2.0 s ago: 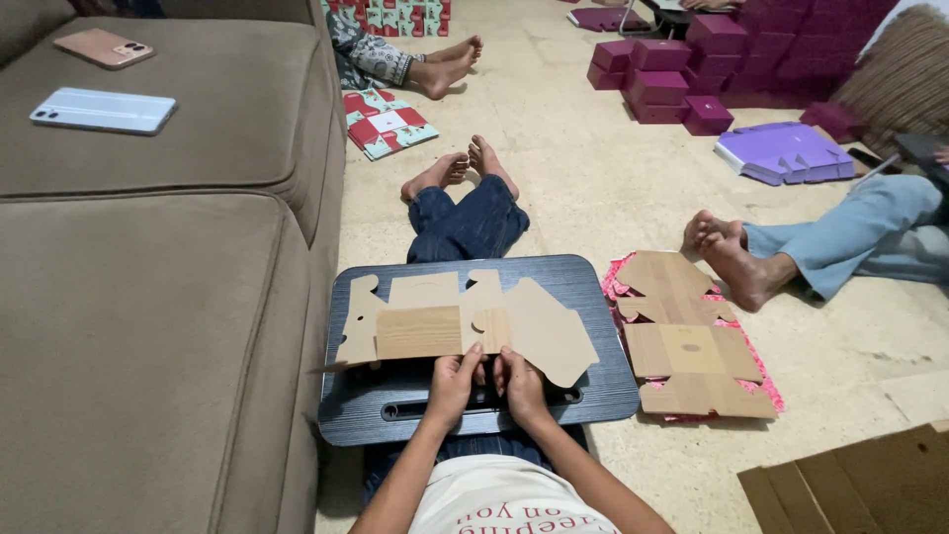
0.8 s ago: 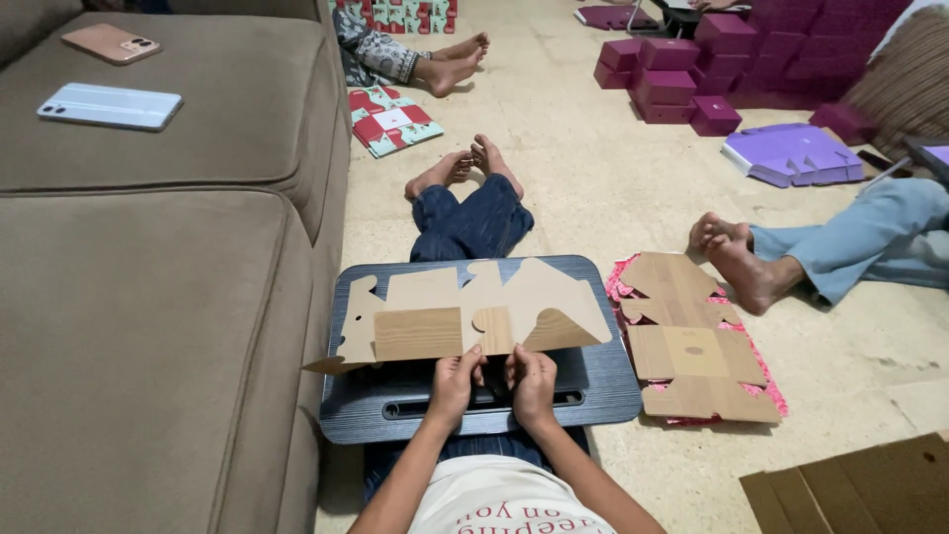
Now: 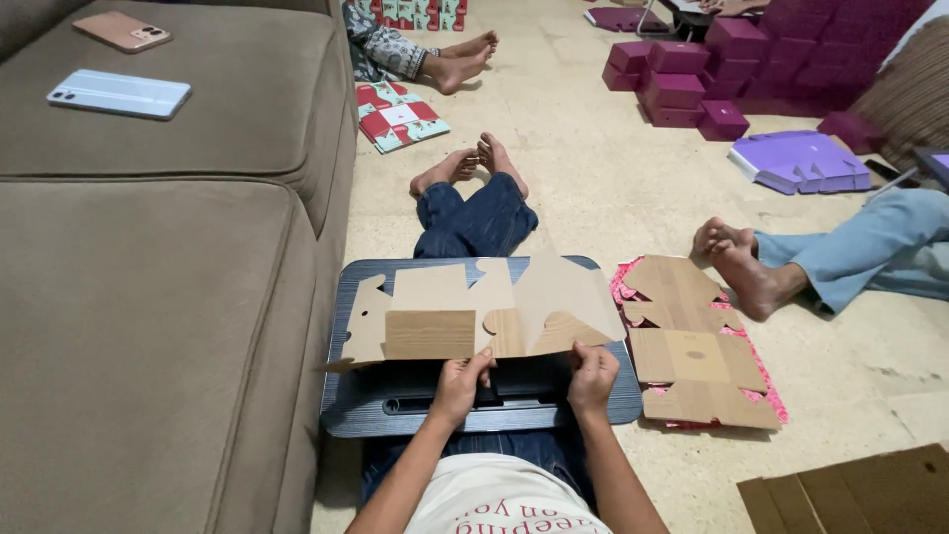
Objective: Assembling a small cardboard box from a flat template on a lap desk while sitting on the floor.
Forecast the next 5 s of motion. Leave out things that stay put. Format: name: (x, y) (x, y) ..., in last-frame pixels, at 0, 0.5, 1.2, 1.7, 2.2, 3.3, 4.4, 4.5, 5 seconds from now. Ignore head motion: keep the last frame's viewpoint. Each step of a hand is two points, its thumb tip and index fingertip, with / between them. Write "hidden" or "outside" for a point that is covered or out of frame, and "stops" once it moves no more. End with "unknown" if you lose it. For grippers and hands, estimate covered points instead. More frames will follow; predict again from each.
brown wood-grain cardboard box template: (476, 311) (462, 319) (490, 323) (530, 317) (527, 309) (509, 301) (513, 288) (513, 289) (509, 283)
left hand: (487, 350)/(494, 366) (469, 349)/(475, 370) (453, 342)/(463, 346) (505, 378)/(505, 358) (499, 367)/(500, 357) (476, 348)/(475, 343) (478, 347)/(485, 361) (481, 349)/(489, 365) (473, 343)/(474, 362)
right hand: (582, 341)/(574, 363) (619, 334)/(606, 341) (583, 346)/(577, 333) (598, 345)/(601, 329) (574, 355)/(588, 337) (538, 378)/(559, 328) (516, 354)/(536, 337) (517, 353)/(541, 332) (507, 369)/(504, 352)

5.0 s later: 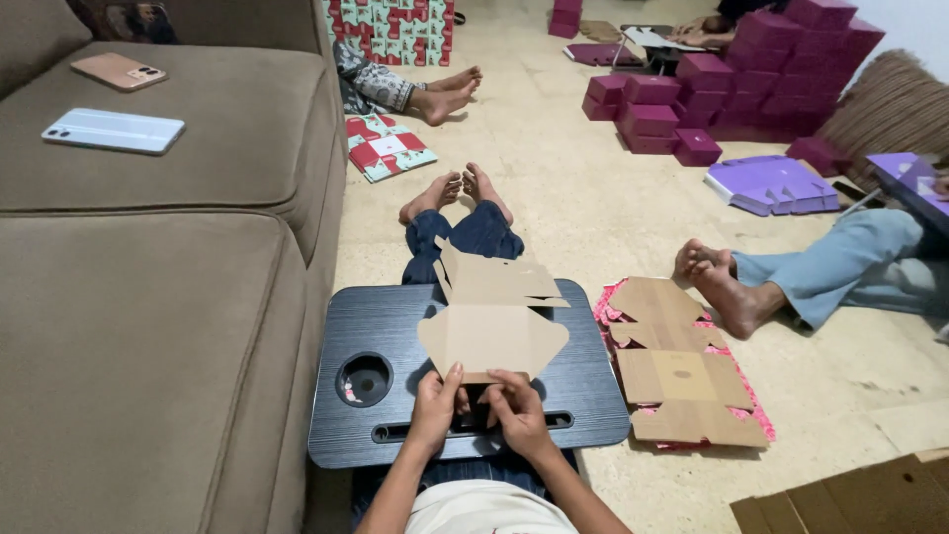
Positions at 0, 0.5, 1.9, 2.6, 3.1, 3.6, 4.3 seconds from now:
brown wood-grain cardboard box template: (492, 307) (492, 315) (479, 316) (472, 314) (524, 337) (517, 344) (519, 347)
left hand: (458, 367)/(460, 386) (459, 373)/(458, 394) (457, 373)/(459, 410) (457, 372)/(464, 407) (443, 378)/(450, 389) (432, 379)/(442, 375) (439, 380)/(445, 378)
right hand: (493, 392)/(489, 375) (470, 383)/(475, 413) (480, 379)/(481, 409) (477, 382)/(479, 417) (475, 408)/(469, 417) (455, 414)/(461, 425) (460, 406)/(464, 424)

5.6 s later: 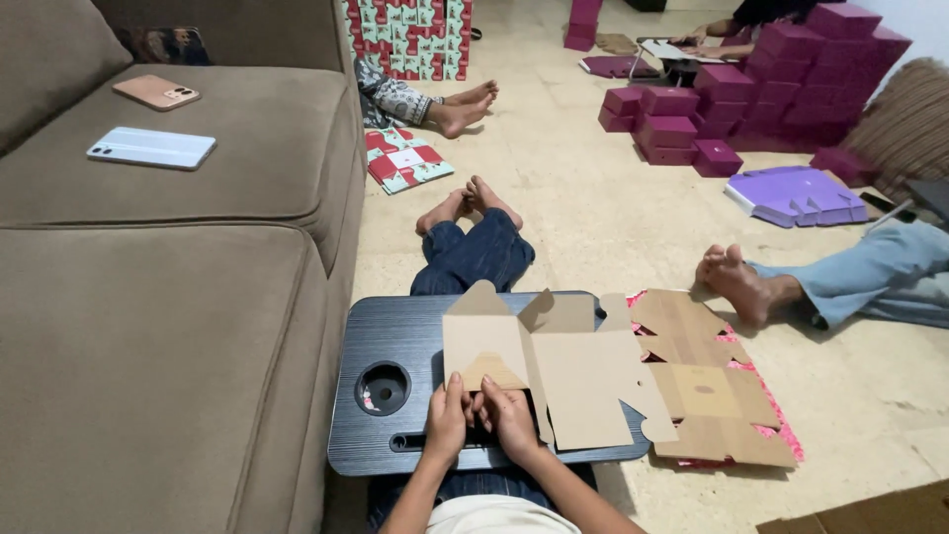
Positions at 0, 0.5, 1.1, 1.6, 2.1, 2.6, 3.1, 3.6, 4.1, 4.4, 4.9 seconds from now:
brown wood-grain cardboard box template: (546, 363) (540, 364) (531, 365) (516, 363) (518, 358) (508, 357) (498, 352) (492, 356) (481, 353) stops
left hand: (455, 377)/(466, 406) (448, 374)/(466, 407) (441, 372)/(459, 412) (446, 375)/(449, 401) (460, 380)/(462, 404) (475, 387)/(478, 405) (473, 387)/(473, 419) (472, 384)/(477, 416) (452, 379)/(454, 406) stops
right hand: (487, 379)/(475, 410) (493, 376)/(486, 406) (490, 379)/(482, 402) (480, 391)/(479, 412) (492, 380)/(485, 399) (485, 384)/(485, 417) (489, 382)/(488, 415) (494, 381)/(490, 419) (498, 385)/(483, 400) (498, 381)/(492, 404) (503, 381)/(493, 399)

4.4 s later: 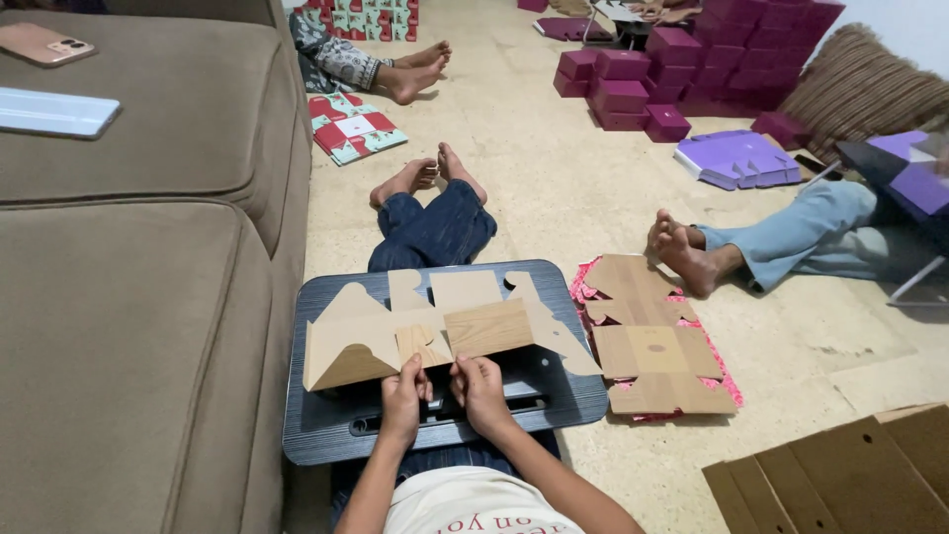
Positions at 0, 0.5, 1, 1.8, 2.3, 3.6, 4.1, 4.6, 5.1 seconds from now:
brown wood-grain cardboard box template: (443, 326) (443, 322) (414, 327) (423, 324) (439, 322) (440, 323) (432, 322) stops
left hand: (417, 356)/(420, 385) (417, 358)/(424, 384) (381, 355)/(393, 380) (431, 348)/(444, 366) (464, 341)/(477, 363) (469, 354)/(482, 376) (455, 347)/(474, 370) (453, 373)/(458, 383) (464, 348)/(466, 341)
right hand: (459, 353)/(454, 377) (465, 353)/(455, 371) (499, 341)/(480, 351) (490, 343)/(474, 361) (513, 348)/(495, 371) (530, 355)/(518, 377) (542, 347)/(524, 372) (536, 341)/(545, 375) (547, 347)/(557, 343)

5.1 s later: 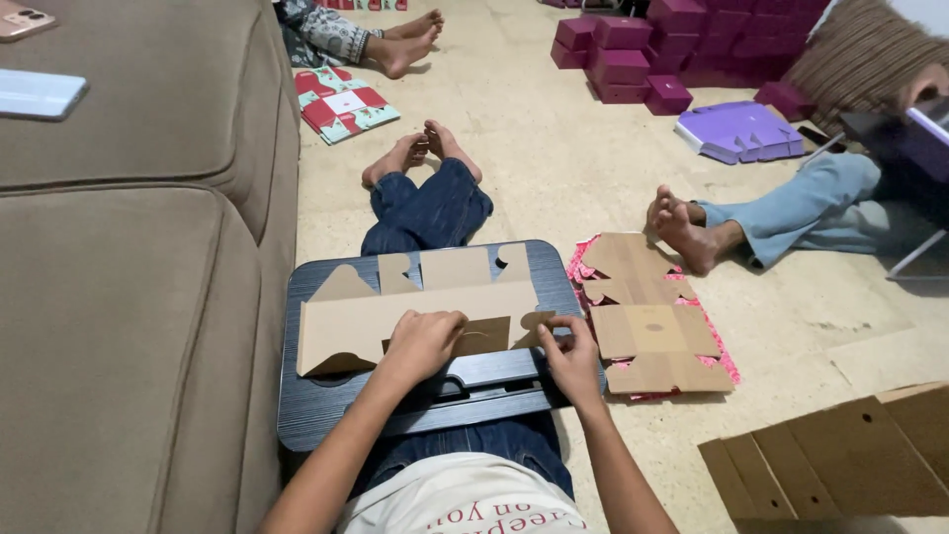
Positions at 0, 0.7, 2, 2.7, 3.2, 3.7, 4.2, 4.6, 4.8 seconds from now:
brown wood-grain cardboard box template: (426, 307) (456, 292) (444, 306) (444, 222) (448, 263) (438, 280) (433, 303) (420, 341) (431, 327)
left hand: (461, 330)/(463, 323) (457, 277)/(466, 265) (464, 284)/(477, 275) (482, 287)/(475, 282) (393, 212)/(426, 240) (475, 303)/(460, 281) (446, 341)/(413, 289) (469, 344)/(403, 305) (464, 342)/(413, 309)
right hand: (545, 327)/(556, 324) (578, 272)/(577, 256) (499, 286)/(487, 268) (516, 292)/(510, 293) (511, 306)/(508, 313) (509, 337)/(498, 328) (574, 330)/(575, 357) (527, 358)/(527, 375) (519, 355)/(518, 376)

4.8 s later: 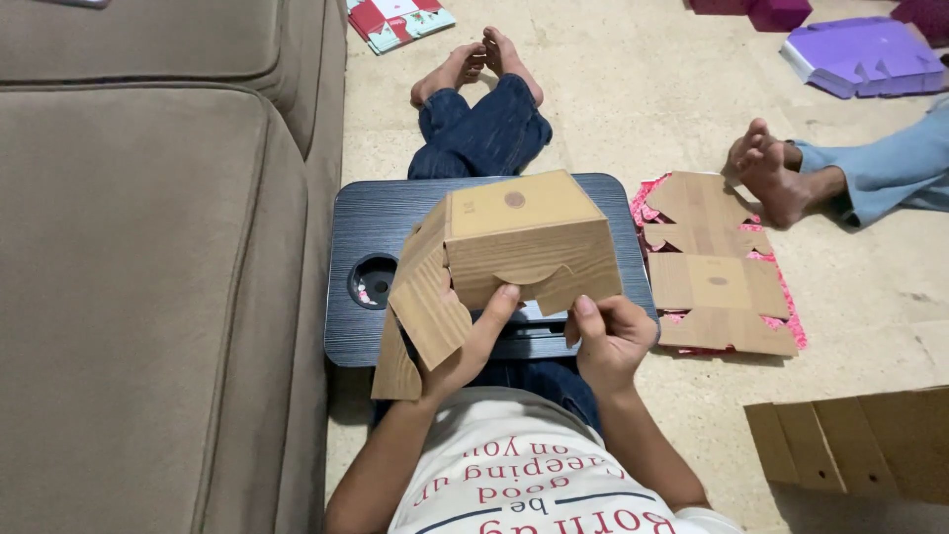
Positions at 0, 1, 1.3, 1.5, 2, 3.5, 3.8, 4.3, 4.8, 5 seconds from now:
brown wood-grain cardboard box template: (489, 260) (487, 259) (485, 260) (485, 256) (492, 262) (481, 272) (466, 292) (516, 224) (533, 244) (532, 243)
left hand: (529, 280)/(474, 239) (522, 275)/(508, 265) (514, 273)/(506, 271) (509, 275)/(504, 276) (519, 278)/(508, 282) (526, 305)/(508, 264) (510, 287)/(502, 272) (486, 280)/(495, 279) (465, 293)/(457, 278) (460, 297)/(456, 293)
right hand: (580, 298)/(576, 320) (567, 291)/(556, 311) (563, 294)/(553, 314) (559, 293)/(550, 313) (564, 299)/(559, 318) (563, 280)/(557, 292) (541, 281)/(501, 285) (515, 320)/(503, 338) (595, 299)/(575, 280) (593, 315)/(572, 289)

